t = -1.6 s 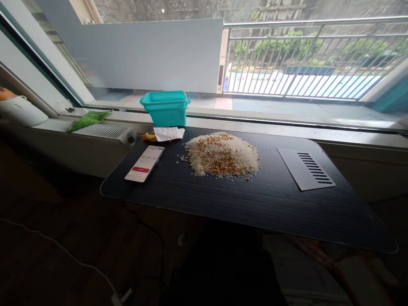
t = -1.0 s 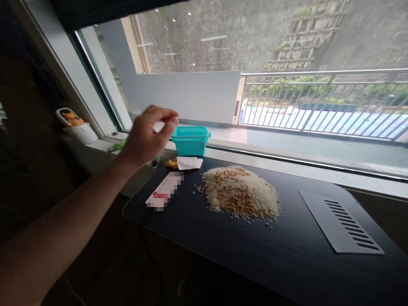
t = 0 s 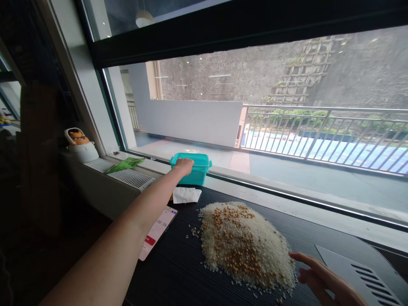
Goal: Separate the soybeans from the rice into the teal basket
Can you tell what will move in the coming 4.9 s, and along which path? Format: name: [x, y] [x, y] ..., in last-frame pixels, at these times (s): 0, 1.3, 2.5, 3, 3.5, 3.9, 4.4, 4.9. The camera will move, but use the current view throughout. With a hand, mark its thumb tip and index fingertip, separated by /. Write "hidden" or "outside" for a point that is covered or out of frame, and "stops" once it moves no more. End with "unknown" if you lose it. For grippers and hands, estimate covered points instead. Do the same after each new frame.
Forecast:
teal plastic basket: [192, 165] [192, 152] [251, 305] outside outside outside outside outside
left hand: [194, 171]/[193, 167] [193, 160]/[192, 155] outside outside [220, 292]/[211, 252] [204, 270]/[215, 280] [210, 300]/[210, 291] [207, 299]/outside
right hand: [301, 271]/[288, 256] [302, 276]/[289, 261] outside/[311, 279] outside/[348, 281] outside/[352, 300] outside outside/[333, 305] outside

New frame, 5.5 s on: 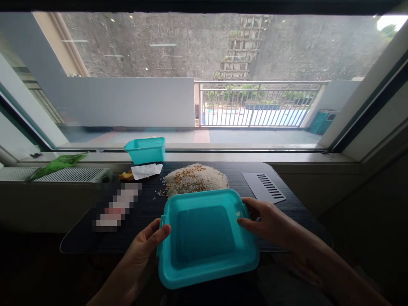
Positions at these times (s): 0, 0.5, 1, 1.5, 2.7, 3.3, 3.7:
teal plastic basket: [208, 237] [196, 229] [198, 245] [197, 255] outside [171, 272] [180, 250]
white slotted plastic plate: [263, 187] [263, 187] [261, 186] [259, 186] [206, 233] [245, 203] [247, 190]
left hand: [173, 224]/[175, 218] [164, 216]/[168, 213] [162, 230]/[168, 224] [159, 240]/[171, 240] [181, 255]/[187, 244] [144, 225]/[147, 226] [153, 216]/[156, 219]
right hand: [237, 219]/[236, 212] [238, 213]/[226, 199] unknown

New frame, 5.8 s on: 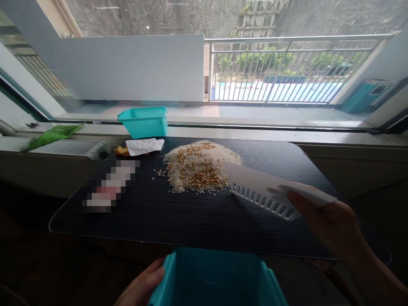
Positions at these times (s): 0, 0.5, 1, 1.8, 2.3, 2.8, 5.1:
white slotted plastic plate: [273, 191] [264, 211] [262, 183] [258, 183] [264, 192] [253, 214] [227, 174]
right hand: [290, 194]/[282, 186] [281, 216]/[274, 208] [280, 189]/[271, 180] [274, 190]/[267, 180] [281, 195]/[273, 187] [272, 220]/[263, 209] [248, 193]/[239, 188]

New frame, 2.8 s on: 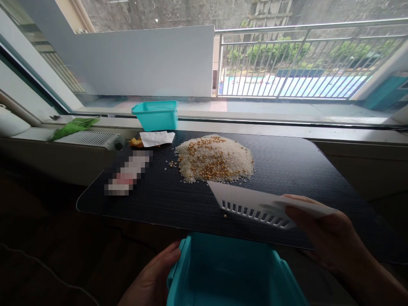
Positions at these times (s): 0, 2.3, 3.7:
teal plastic basket: [232, 274] hidden [214, 267]
white slotted plastic plate: [265, 206] [239, 165] [239, 184]
right hand: [285, 211]/[275, 202] [261, 184]/[252, 179] [256, 192]/[250, 190]

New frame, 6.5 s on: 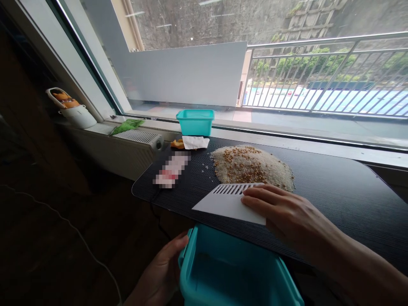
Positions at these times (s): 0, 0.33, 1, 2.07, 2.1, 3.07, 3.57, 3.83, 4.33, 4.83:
teal plastic basket: [235, 269] [235, 272] [241, 278] [243, 280] [243, 280] [228, 275] [244, 279] stops
white slotted plastic plate: [235, 202] [266, 204] [288, 235] [276, 202] [275, 202] [273, 191] [273, 186] [275, 185] [279, 191] [264, 191]
left hand: [192, 237]/[199, 234] [193, 235]/[201, 233] [200, 237]/[204, 236] [200, 240]/[204, 235] [199, 240]/[203, 235] [187, 238]/[193, 231] [200, 243]/[204, 236] [200, 243]/[204, 236] [202, 242]/[203, 240] [202, 241]/[206, 239]
right hand: [262, 211]/[245, 213] [292, 211]/[277, 204] [319, 246]/[299, 238] [301, 213]/[289, 208] [300, 213]/[288, 207] unknown

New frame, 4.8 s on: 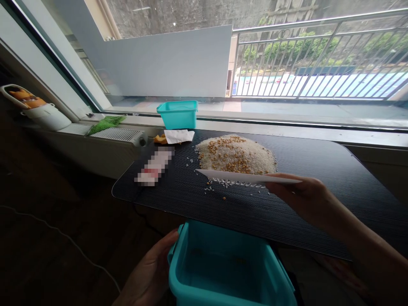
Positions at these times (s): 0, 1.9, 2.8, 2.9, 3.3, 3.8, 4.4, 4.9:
teal plastic basket: [228, 267] [227, 261] [254, 270] [254, 271] [255, 272] stops
white slotted plastic plate: [245, 178] [291, 179] [288, 177] [288, 177] [294, 184] [303, 209] [288, 184] [278, 214]
left hand: [186, 234]/[190, 232] [183, 234]/[189, 229] [208, 237]/[217, 232] [207, 237]/[216, 233] [206, 236]/[214, 233] [206, 236]/[211, 239] [205, 236]/[213, 232] [204, 237]/[209, 241]
right hand: [267, 185]/[260, 183] [309, 194]/[306, 192] unknown

